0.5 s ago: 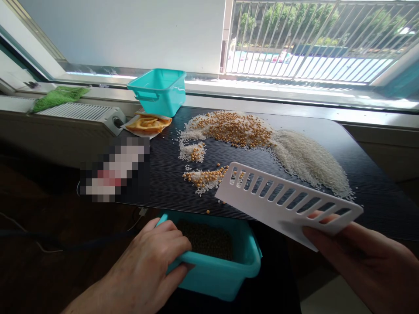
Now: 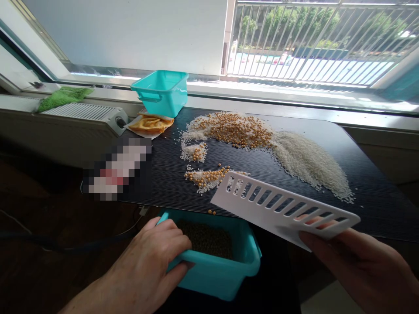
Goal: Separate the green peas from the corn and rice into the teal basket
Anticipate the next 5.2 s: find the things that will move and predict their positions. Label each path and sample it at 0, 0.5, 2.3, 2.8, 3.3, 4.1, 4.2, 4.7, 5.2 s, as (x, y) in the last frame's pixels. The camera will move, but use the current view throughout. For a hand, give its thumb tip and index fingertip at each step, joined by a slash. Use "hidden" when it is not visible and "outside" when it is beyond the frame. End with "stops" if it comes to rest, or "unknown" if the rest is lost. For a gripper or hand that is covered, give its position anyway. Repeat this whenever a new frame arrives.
white slotted plastic scraper: (282, 208) (278, 192) (242, 209) (261, 184) (258, 194) (284, 190) (290, 181) (265, 174) (279, 191)
teal basket with green peas: (210, 253) (208, 252) (196, 246) (197, 247) (197, 246) (200, 249) (201, 249) (203, 248) (205, 249)
left hand: (179, 257)/(181, 264) (183, 255)/(183, 265) (169, 252)/(171, 260) (168, 251)/(173, 260) (170, 249)/(173, 259) (174, 254)/(176, 259) (174, 254)/(176, 260) (175, 250)/(180, 257) (178, 250)/(180, 260)
right hand: (301, 234)/(289, 224) (297, 214)/(290, 210) (265, 217)/(255, 221) (278, 201)/(269, 196) (275, 211)/(267, 205) (298, 211)/(293, 198) (302, 207)/(296, 193) (282, 191)/(276, 186) (297, 211)/(288, 203)

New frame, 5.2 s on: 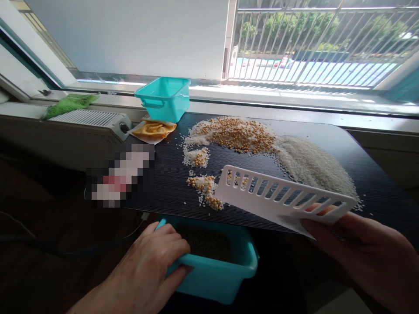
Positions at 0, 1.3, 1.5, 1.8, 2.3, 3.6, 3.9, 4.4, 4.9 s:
white slotted plastic scraper: (283, 198) (286, 215) (283, 219) (290, 211) (288, 201) (276, 213) (273, 211) (262, 215) (258, 213)
right hand: (303, 220)/(292, 211) (310, 237)/(293, 227) (308, 242)/(291, 231) (308, 235)/(293, 224) (306, 224)/(299, 214) (300, 232)/(286, 227) (296, 233)/(283, 224) (284, 231)/(272, 227) (281, 231)/(269, 227)

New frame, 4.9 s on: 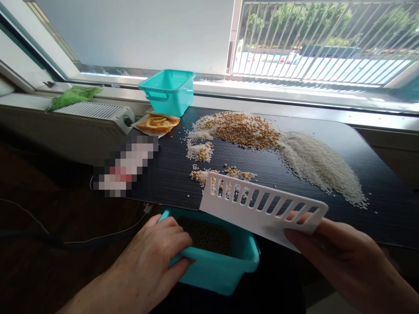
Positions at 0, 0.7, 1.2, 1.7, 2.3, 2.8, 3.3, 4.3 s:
white slotted plastic scraper: (262, 208) (277, 197) (277, 206) (277, 211) (279, 211) (276, 193) (268, 190) (254, 211)
right hand: (285, 225)/(273, 221) (297, 224)/(285, 210) (299, 229)/(286, 221) (300, 235)/(287, 225) (300, 236)/(286, 223) (296, 217)/(290, 207) (288, 215)/(279, 207) (280, 234)/(267, 227)

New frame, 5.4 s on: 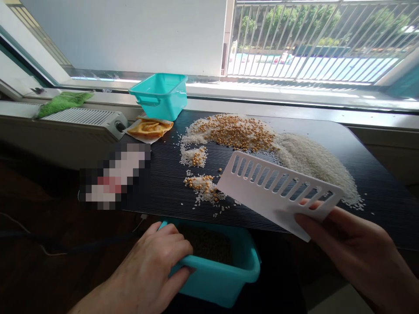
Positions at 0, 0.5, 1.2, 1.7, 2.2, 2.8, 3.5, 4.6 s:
white slotted plastic scraper: (278, 191) (278, 195) (278, 201) (283, 208) (280, 208) (286, 212) (269, 215) (269, 207)

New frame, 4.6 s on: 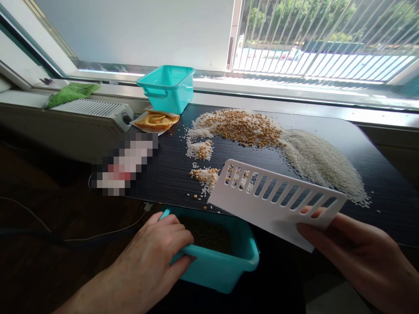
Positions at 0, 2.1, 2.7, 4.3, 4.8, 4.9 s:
white slotted plastic scraper: (275, 201) (316, 175) (298, 181) hidden hidden hidden
teal basket with green peas: (209, 249) (218, 253) (222, 252) (240, 262) stops
left hand: (184, 249)/(186, 258) (191, 252)/(194, 260) (193, 250)/(197, 257) (206, 256)/(213, 265) (208, 256)/(212, 262) (207, 255)/(212, 261)
right hand: (298, 227)/(290, 211) (330, 197)/(325, 188) (317, 198)/(310, 189) unknown

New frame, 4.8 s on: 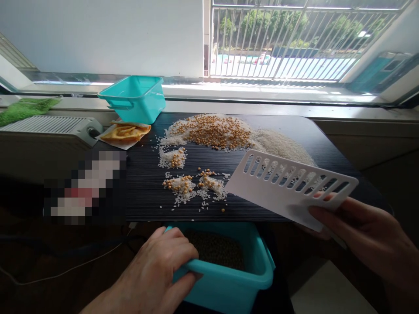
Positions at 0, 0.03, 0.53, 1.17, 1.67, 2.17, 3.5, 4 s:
white slotted plastic scraper: hidden hidden (287, 212) (242, 182) (242, 184) (243, 189) hidden (284, 203)
teal basket with green peas: (219, 266) (219, 266) (218, 266) (191, 259) (190, 258) (190, 258) (198, 260) (199, 261)
left hand: (186, 266)/(190, 272) (185, 266)/(190, 271) (184, 266)/(185, 275) (162, 260)/(165, 270) (159, 260)/(162, 269) (159, 260)/(161, 268) (169, 260)/(169, 272) (172, 261)/(170, 273)

